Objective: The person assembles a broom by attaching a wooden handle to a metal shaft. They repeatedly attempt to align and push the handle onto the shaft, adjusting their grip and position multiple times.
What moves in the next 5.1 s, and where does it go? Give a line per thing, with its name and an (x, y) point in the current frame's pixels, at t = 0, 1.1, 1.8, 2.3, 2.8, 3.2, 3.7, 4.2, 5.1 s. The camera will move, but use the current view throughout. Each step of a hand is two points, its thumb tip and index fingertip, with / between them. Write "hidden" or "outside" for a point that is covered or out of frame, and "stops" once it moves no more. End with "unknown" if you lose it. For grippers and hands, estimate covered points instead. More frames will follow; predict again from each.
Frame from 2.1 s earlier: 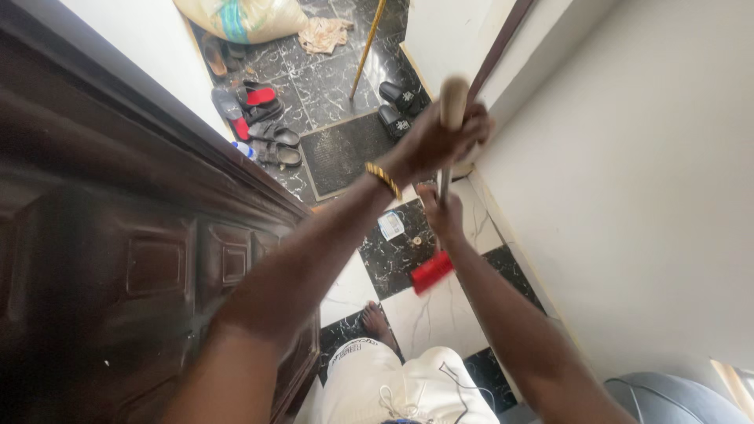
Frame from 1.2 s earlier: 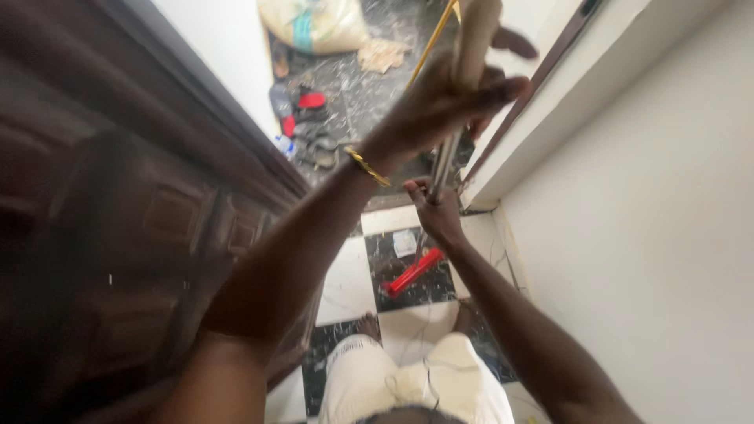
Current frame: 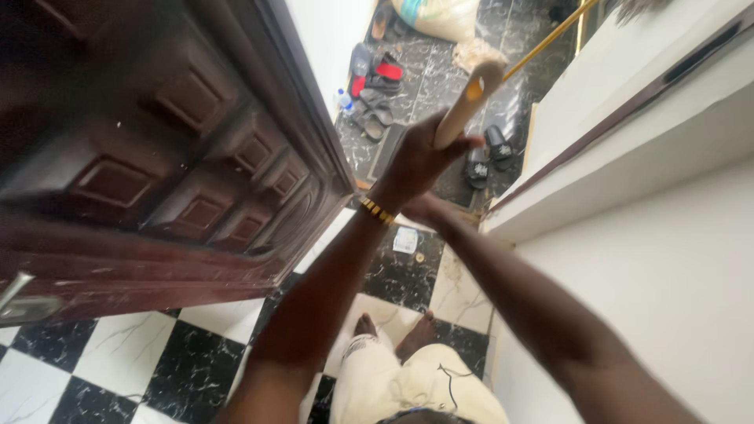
broom with red head: (430, 159) (441, 154) (440, 184) (438, 195) (428, 178) (428, 104) (421, 20) (388, 18) (517, 92)
left hand: (481, 140)/(471, 131) (503, 113)/(483, 126) (503, 116)/(483, 146) (471, 98)/(461, 112) (460, 71)/(447, 99) outside/(457, 20) outside outside unknown
right hand: (373, 190)/(371, 179) (408, 153)/(404, 148) (397, 206)/(389, 203) (399, 190)/(396, 192) (386, 186)/(387, 191) (411, 120)/(409, 121) (409, 37)/(418, 13) (433, 97)/(469, 69) (491, 74)/(490, 91)

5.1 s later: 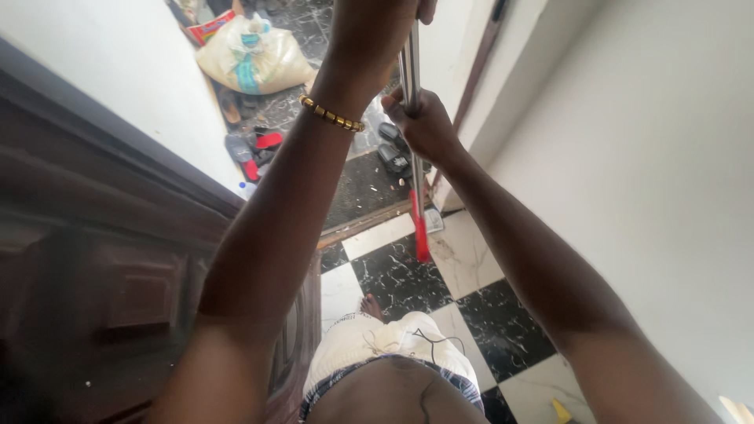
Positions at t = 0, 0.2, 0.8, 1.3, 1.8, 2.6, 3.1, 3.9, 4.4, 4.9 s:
broom with red head: (412, 100) (451, 139) (400, 141) (381, 75) (366, 84) (380, 69) (378, 106) (387, 77) (391, 90) (417, 54)
right hand: (385, 101)/(391, 113) (429, 138)/(434, 157) (392, 147)/(391, 159) (369, 96)/(374, 104) (361, 87)/(362, 85) (381, 91)/(382, 95) (362, 136)/(362, 129) (361, 121)/(365, 119) (385, 114)/(385, 127) (384, 83)/(385, 87)

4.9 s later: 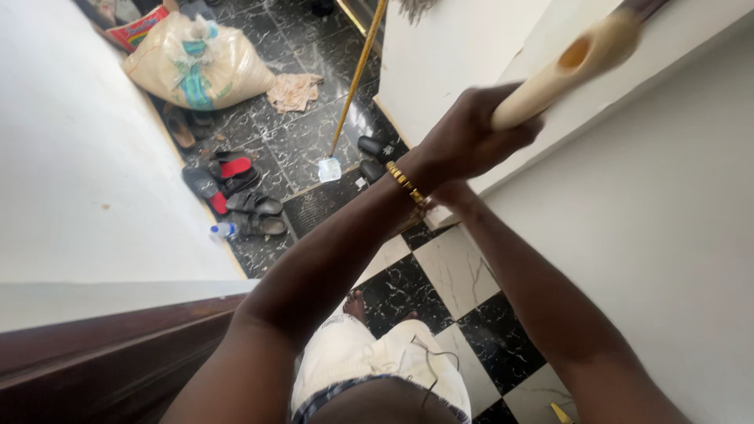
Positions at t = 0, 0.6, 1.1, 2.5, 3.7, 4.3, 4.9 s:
broom with red head: (471, 153) (470, 143) (412, 182) (401, 152) (442, 264) (364, 204) (534, 301)
left hand: (534, 125)/(530, 117) (527, 112)/(526, 105) (450, 105)/(446, 115) (469, 131)/(471, 120) (466, 196)/(463, 212) (416, 130)/(407, 126) (575, 262)/(563, 272)
right hand: (412, 160)/(410, 159) (412, 160)/(416, 150) (388, 165)/(387, 149) (368, 152)/(370, 160) (422, 271)/(427, 286) (336, 194)/(335, 197) (503, 309)/(496, 310)

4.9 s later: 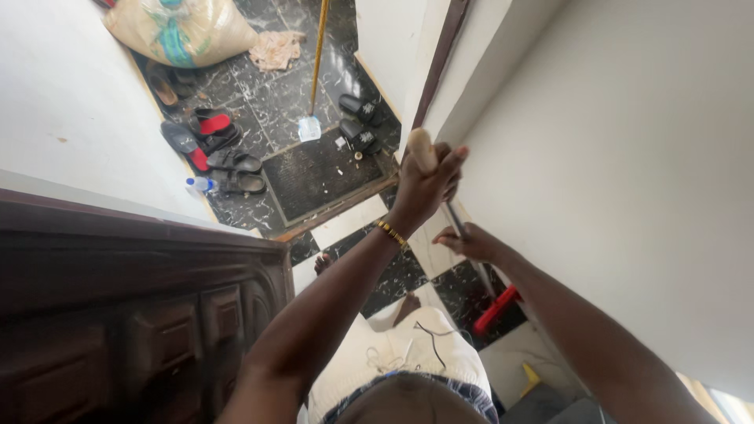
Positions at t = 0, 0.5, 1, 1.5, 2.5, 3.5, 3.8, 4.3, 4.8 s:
broom with red head: (454, 219) (405, 169) (378, 139) (357, 134) (335, 84) (344, 72) (332, 86) (268, 83) (262, 279)
left hand: (463, 155)/(456, 170) (385, 135)/(386, 143) (358, 54)/(364, 75) (326, 31)/(336, 59) outside outside outside outside (210, 147)/(124, 142)
right hand: (439, 239)/(436, 241) (390, 187)/(384, 195) (379, 174)/(376, 175) (363, 164)/(364, 168) (345, 119)/(340, 125) (347, 96)/(345, 97) (334, 123)/(329, 127) (283, 138)/(275, 144) (217, 284)/(182, 291)

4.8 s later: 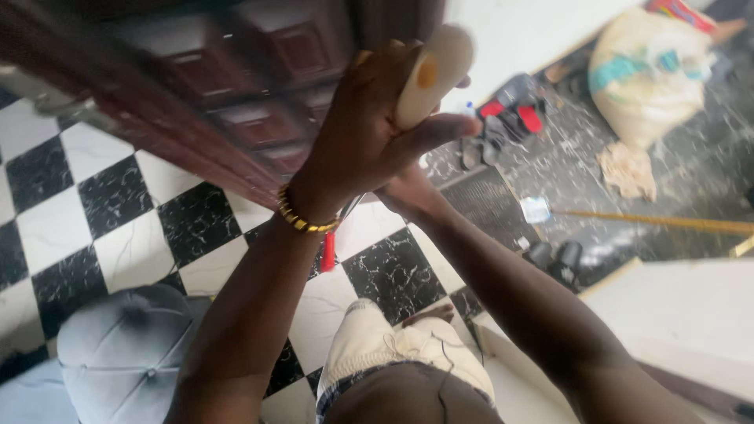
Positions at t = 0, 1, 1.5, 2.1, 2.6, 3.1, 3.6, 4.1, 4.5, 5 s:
broom with red head: (359, 194) (149, 275) (349, 202) (509, 179) (390, 237) (362, 248) (350, 273) (264, 401) (261, 399) (268, 351)
left hand: (463, 147)/(460, 82) (190, 268)/(192, 266) (372, 214)/(373, 213) (521, 188)/(526, 182) (394, 233)/(391, 229) (387, 235)/(388, 226) (365, 268)/(366, 255) (292, 374)/(294, 380) (281, 362)/(285, 364) (288, 334)/(285, 323)
right hand: (354, 160)/(348, 134) (93, 282)/(101, 287) (357, 136)/(358, 148) (481, 139)/(479, 135) (435, 173)/(420, 178) (340, 239)/(323, 222) (380, 265)/(378, 257) (256, 381)/(249, 385) (236, 390)/(226, 396) (223, 333)/(215, 337)

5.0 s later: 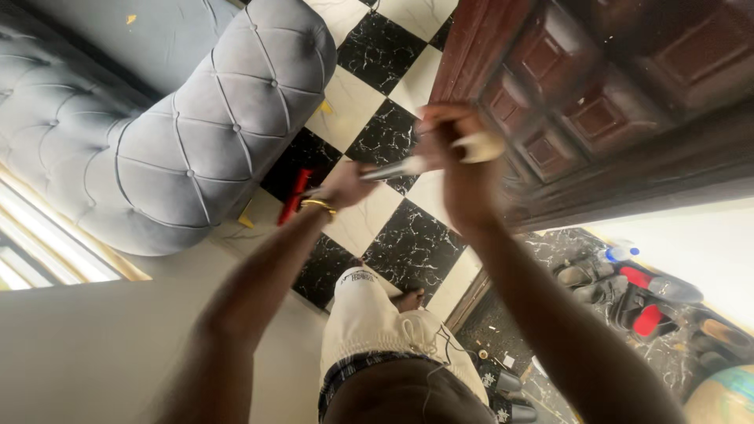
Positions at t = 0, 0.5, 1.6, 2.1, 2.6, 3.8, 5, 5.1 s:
broom with red head: (379, 173) (540, 211) (726, 271) (569, 188) (558, 201) (637, 323) (699, 372) (700, 390)
left hand: (376, 184)/(381, 178) (529, 230)/(517, 237) (674, 311)/(664, 306) (552, 215)/(555, 201) (546, 244)/(546, 240) (612, 331)/(591, 335) (706, 408)/(695, 403) (703, 420)/(688, 411)
right hand: (434, 124)/(428, 119) (641, 115)/(648, 124) outside (654, 113)/(652, 102) (537, 109)/(554, 75) (586, 205)/(586, 182) unknown

